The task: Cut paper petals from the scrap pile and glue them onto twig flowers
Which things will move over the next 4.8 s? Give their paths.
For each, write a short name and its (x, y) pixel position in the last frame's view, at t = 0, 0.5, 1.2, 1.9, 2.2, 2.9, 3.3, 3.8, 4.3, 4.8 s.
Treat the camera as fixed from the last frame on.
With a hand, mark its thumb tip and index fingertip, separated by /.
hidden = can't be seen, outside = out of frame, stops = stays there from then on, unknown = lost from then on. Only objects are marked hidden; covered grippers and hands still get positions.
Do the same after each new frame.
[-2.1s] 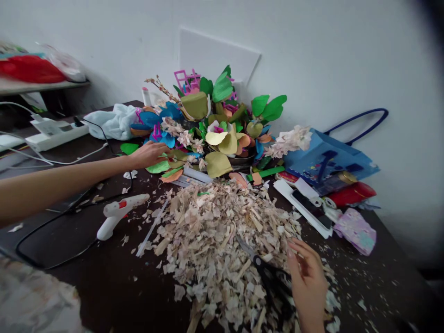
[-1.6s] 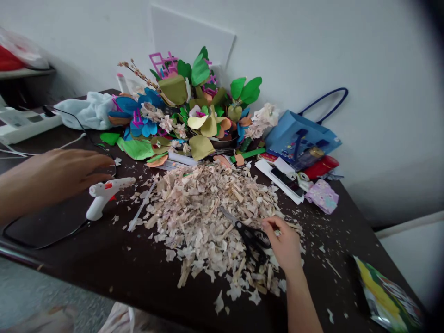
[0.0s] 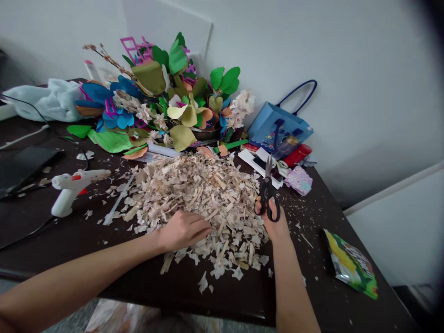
black-handled scissors: (268, 187) (282, 191) (291, 187) (308, 195) (305, 196) (312, 196) (313, 197) (321, 196) stops
left hand: (211, 230)/(211, 230) (211, 229)/(210, 228) (208, 223)/(208, 223) (194, 203)/(200, 203) (184, 199)/(192, 200) (261, 192)/(258, 195) (260, 196)/(258, 199) (261, 201)/(259, 204) (252, 201)/(253, 201) (266, 205)/(267, 209)
right hand: (271, 197)/(258, 200) (293, 201)/(268, 206) (280, 193)/(275, 194) (298, 199)/(290, 196) (297, 200)/(289, 197) (302, 199)/(294, 196) (306, 198)/(296, 196) (312, 198)/(303, 195) (312, 197)/(304, 195) (310, 197)/(300, 195)

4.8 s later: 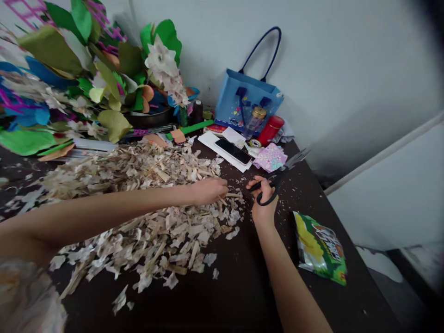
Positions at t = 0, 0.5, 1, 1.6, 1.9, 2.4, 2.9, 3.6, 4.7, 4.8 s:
black-handled scissors: (277, 177) (276, 176) (277, 176) (277, 175) (275, 175) (246, 177) (133, 197) (139, 192) (136, 199) (129, 201)
small whitish paper scrap: hidden hidden hidden hidden hidden (147, 203) (116, 225) (111, 225) (102, 222) (96, 215)
left hand: (218, 195)/(220, 199) (212, 211)/(217, 211) (213, 211)/(217, 209) (199, 194)/(207, 200) (188, 192)/(201, 196) (133, 214)/(142, 212) (106, 243)/(115, 246) (104, 230)/(110, 228) (98, 224)/(100, 229) (93, 217)/(95, 223)
right hand: (264, 179)/(256, 178) (264, 180)/(256, 179) (264, 180)/(256, 178) (261, 180)/(254, 179) (259, 180)/(252, 179) (223, 190)/(223, 191) (105, 235)/(117, 225) (114, 226)/(120, 217) (108, 228)/(120, 225) (106, 226)/(118, 229)

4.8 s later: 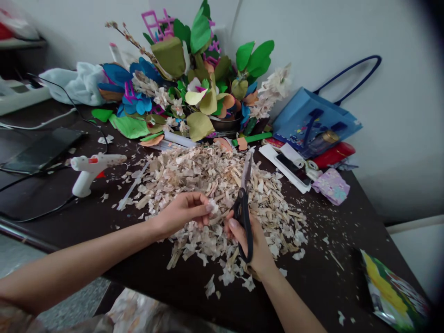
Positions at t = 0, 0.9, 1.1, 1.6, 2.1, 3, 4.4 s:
black-handled scissors: (243, 202) (219, 228) (217, 228) (217, 222) stops
small whitish paper scrap: (213, 206) (192, 177) (194, 180) stops
left hand: (215, 208)/(210, 213) (194, 181)/(190, 184) (195, 182)/(190, 185) (200, 186)/(195, 191) (195, 182)/(191, 185) (196, 185)/(194, 189) (199, 185)/(194, 189)
right hand: (229, 219)/(229, 223) (209, 239)/(218, 243) (207, 241)/(216, 244) (211, 235)/(215, 246) (208, 237)/(216, 247) (208, 235)/(214, 246) (210, 236)/(218, 245)

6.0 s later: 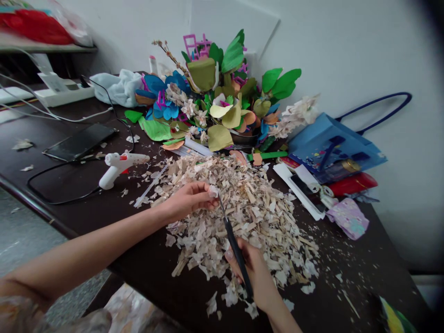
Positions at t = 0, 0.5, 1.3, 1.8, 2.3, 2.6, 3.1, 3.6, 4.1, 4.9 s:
black-handled scissors: (232, 238) (233, 239) (233, 239) (239, 235) (253, 219) (251, 221) (248, 223) (251, 219) (246, 227) (227, 236)
small whitish paper scrap: (213, 191) (213, 194) (212, 195) (212, 198) (220, 231) (223, 251) (225, 252) (226, 246) (223, 218) (215, 196)
left hand: (217, 195)/(211, 197) (217, 198)/(212, 199) (216, 201)/(213, 203) (215, 203)/(212, 204) (223, 240)/(217, 237) (226, 263)/(219, 261) (228, 259)/(221, 257) (229, 251)/(222, 249) (227, 221)/(219, 221) (220, 197)/(213, 201)
right hand: (223, 251)/(233, 259) (226, 253)/(234, 261) (230, 253)/(238, 263) (234, 250)/(241, 259) (233, 245)/(240, 245) (228, 250)/(234, 246) (230, 249)/(234, 245) (231, 244)/(235, 242) (243, 248)/(235, 251) (227, 257)/(222, 265)

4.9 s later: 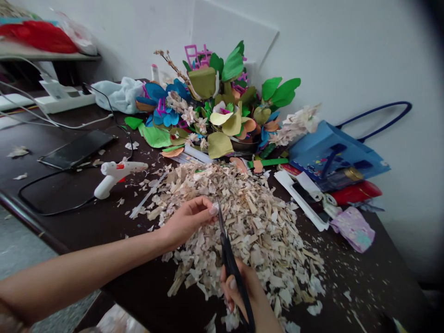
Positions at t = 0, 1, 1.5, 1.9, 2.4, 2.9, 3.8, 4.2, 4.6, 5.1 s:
black-handled scissors: (228, 252) (227, 250) (241, 246) (247, 251) (250, 255) (251, 266) (248, 267) stops
small whitish paper scrap: (215, 208) (214, 208) (217, 209) (217, 209) (217, 212) (216, 223) (215, 228) stops
left hand: (220, 210)/(212, 214) (219, 209)/(213, 214) (220, 211)/(214, 215) (218, 209)/(215, 211) (216, 212)/(219, 207) (215, 222)/(220, 210) (213, 227)/(220, 211) (214, 227)/(219, 212) (215, 227)/(220, 215) (215, 230)/(221, 217)
right hand: (227, 277)/(222, 284) (223, 274)/(225, 282) (237, 266)/(239, 273) (252, 261)/(250, 274) (261, 263)/(251, 278) (259, 293)/(259, 296) (256, 297)/(260, 305) (255, 291)/(261, 303) (252, 304)/(262, 306) (252, 306)/(265, 308)

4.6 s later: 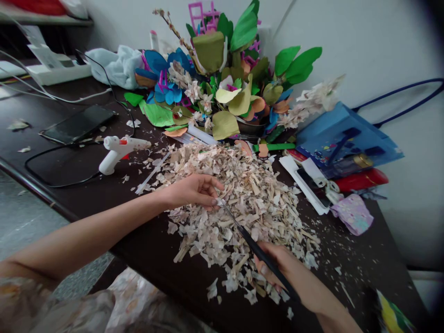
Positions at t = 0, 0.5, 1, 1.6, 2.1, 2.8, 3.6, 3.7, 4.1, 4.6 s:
black-handled scissors: (250, 240) (250, 241) (250, 242) (251, 244) (254, 242) (250, 246) (244, 247) (244, 247) (244, 246) (258, 216)
small whitish paper scrap: (220, 203) (220, 204) (219, 205) (219, 207) (219, 208) (218, 208) (218, 209) (217, 209) (217, 208) (220, 215)
left hand: (219, 203)/(224, 193) (219, 206)/(225, 195) (219, 207)/(225, 195) (219, 208)/(224, 197) (219, 208)/(226, 197) (220, 211)/(228, 196) (220, 212)/(228, 197) (220, 212)/(228, 198) (219, 212)/(228, 197) (221, 218)/(229, 202)
right hand: (252, 270)/(261, 272) (252, 272)/(264, 274) (252, 271)/(261, 273) (258, 268)/(264, 272) (256, 263)/(259, 267) (253, 268)/(253, 277) (246, 268)/(251, 278) (246, 267)/(251, 277) (246, 266)/(250, 276) (242, 245)/(249, 244)

